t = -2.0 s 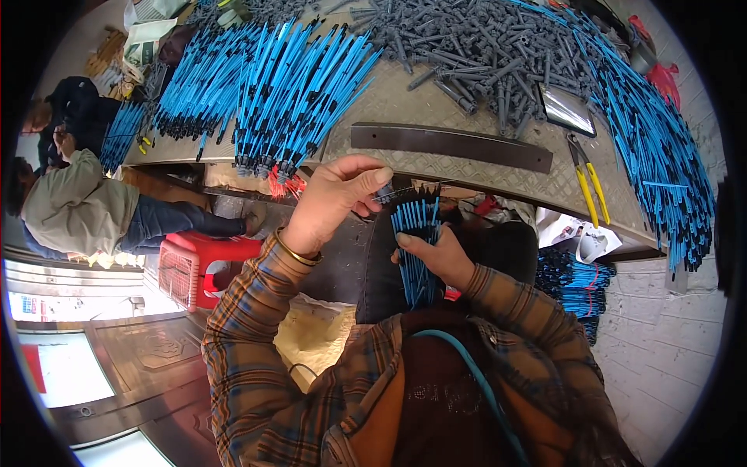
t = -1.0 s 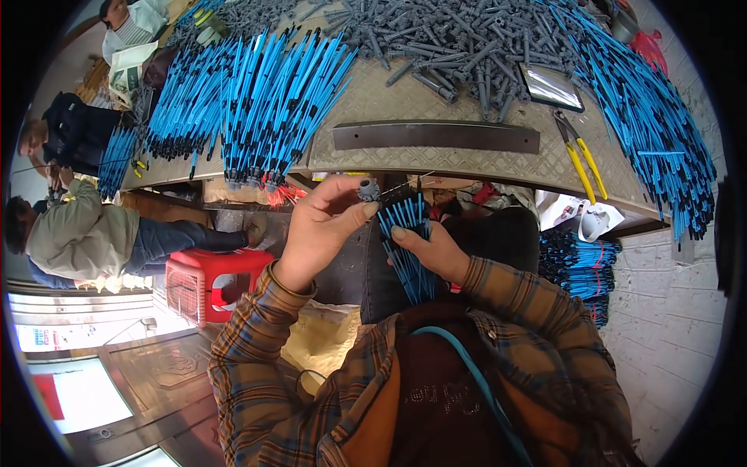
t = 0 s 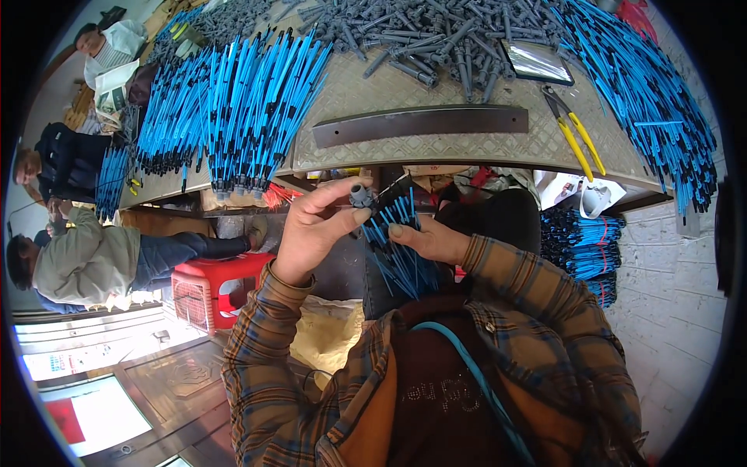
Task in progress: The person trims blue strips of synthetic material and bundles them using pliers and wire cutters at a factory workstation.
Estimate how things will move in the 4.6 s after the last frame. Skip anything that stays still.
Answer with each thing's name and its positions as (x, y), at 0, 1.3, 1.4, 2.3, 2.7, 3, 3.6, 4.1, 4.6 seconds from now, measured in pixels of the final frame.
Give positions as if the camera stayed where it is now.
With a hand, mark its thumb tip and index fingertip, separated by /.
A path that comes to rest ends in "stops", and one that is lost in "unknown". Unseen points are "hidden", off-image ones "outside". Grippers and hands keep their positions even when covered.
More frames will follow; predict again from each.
bundle of blue ribs with black tips: (397, 239) (402, 240) (403, 242) (411, 244) (408, 245) (418, 248) (421, 249) (427, 255) (407, 244)
grey plastic notched tube: (361, 196) (365, 194) (365, 199) (371, 191) (367, 192) (376, 194) (387, 189) (402, 193) (365, 188)
left hand: (361, 214)/(362, 180) (368, 214)/(376, 184) (368, 220)/(377, 191) (382, 214)/(386, 192) (385, 207)/(383, 181) (388, 203)/(387, 169) (411, 200)/(400, 186) (424, 208)/(413, 195) (378, 195)/(385, 185)
right hand: (391, 229)/(380, 242) (396, 226)/(384, 213) (395, 231)/(383, 223) (405, 228)/(397, 216) (404, 232)/(410, 226) (410, 227)/(389, 217) (409, 231)/(418, 214) (423, 240)/(434, 215) (409, 223)/(408, 211)

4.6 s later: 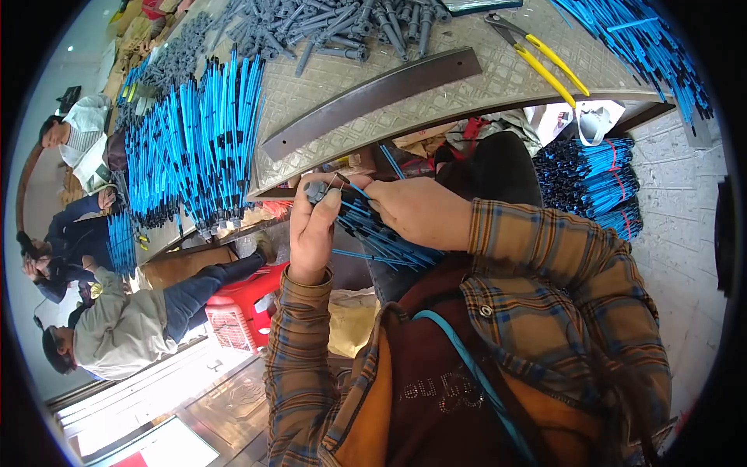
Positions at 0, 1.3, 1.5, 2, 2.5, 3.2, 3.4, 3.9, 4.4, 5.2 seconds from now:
bundle of blue ribs with black tips: (379, 233) (377, 241) (380, 244) (389, 253) (378, 250) (371, 287) (387, 297) (400, 281) (396, 271) (389, 253)
grey plastic notched tube: (317, 191) (320, 198) (328, 203) (330, 212) (325, 215) (354, 209) (415, 223) (425, 217) (382, 221) (377, 192)
left hand: (332, 195)/(339, 181) (329, 200)/(346, 184) (348, 199)/(347, 190) (362, 194)/(348, 198) (343, 201)/(336, 206) (388, 219)/(373, 206) (442, 239)/(427, 207) (446, 237)/(436, 212) (416, 234)/(396, 222) (406, 196)/(392, 187)
right hand: (377, 210)/(374, 197) (379, 222)/(372, 210) (383, 221)/(376, 209) (385, 226)/(375, 212) (407, 188)/(397, 174) (407, 205)/(393, 196) (445, 205)/(429, 186) (478, 198)/(475, 193) (420, 210)/(414, 203) (505, 96)/(500, 61)

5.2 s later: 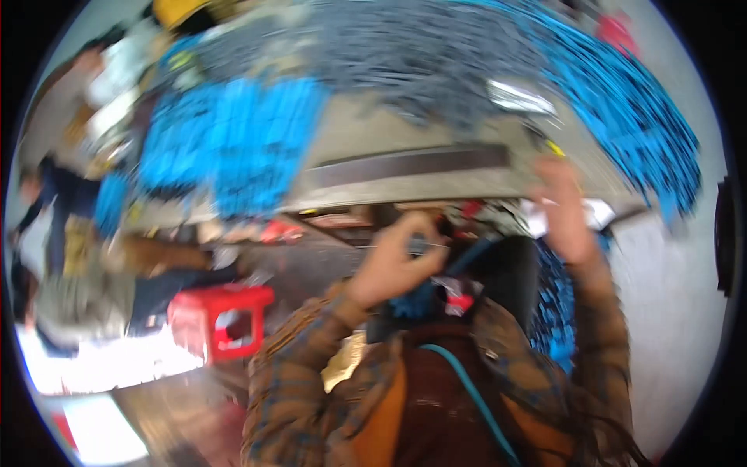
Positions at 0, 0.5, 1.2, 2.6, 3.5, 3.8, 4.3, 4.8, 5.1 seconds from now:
bundle of blue ribs with black tips: (413, 299) (404, 320) (431, 319) (405, 325) (433, 320) (412, 326) (399, 329) stops
grey plastic notched tube: (418, 245) (441, 251) (429, 276) (455, 260) (440, 274) (458, 265) (456, 275) (463, 264) (464, 269)
yellow-handled pliers: (546, 142) (589, 171) (499, 246) (511, 231) (511, 275) (521, 264) (511, 292) (524, 276) (528, 276)
left hand: (440, 255)/(431, 245) (456, 266)/(445, 250) (453, 290)/(444, 277) (473, 287)/(471, 269) (457, 288)/(452, 275) (466, 284)/(462, 260) (472, 314)/(473, 273) (478, 305)/(481, 267) (478, 306)/(483, 271)
right hand: (534, 197)/(538, 168) (599, 193)/(604, 183) (540, 236)/(533, 221) (537, 225)/(534, 218) (538, 302)/(530, 281) (547, 293)/(542, 273) (525, 320)/(505, 311) (524, 309)/(509, 277) (534, 301)/(521, 293)

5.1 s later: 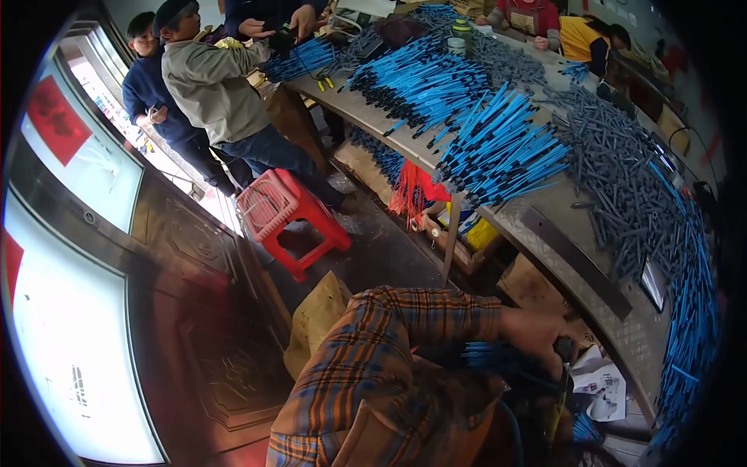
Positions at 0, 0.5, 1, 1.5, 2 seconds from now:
bundle of blue ribs with black tips: (487, 355) (500, 357) (524, 361) stops
grey plastic notched tube: (564, 347) (557, 342) (545, 330) (550, 326) (551, 332)
yellow-handled pliers: (564, 395) (557, 398) (539, 388) (550, 383) (540, 384)
left hand: (555, 377)/(570, 358) (548, 368)/(564, 350) (535, 364)/(554, 350) (543, 362)/(560, 341) (543, 367)/(561, 349)
right hand: (553, 416)/(546, 404) (549, 415)/(551, 385) (550, 414)/(519, 408) (544, 416)/(533, 385) (547, 408)/(526, 408)

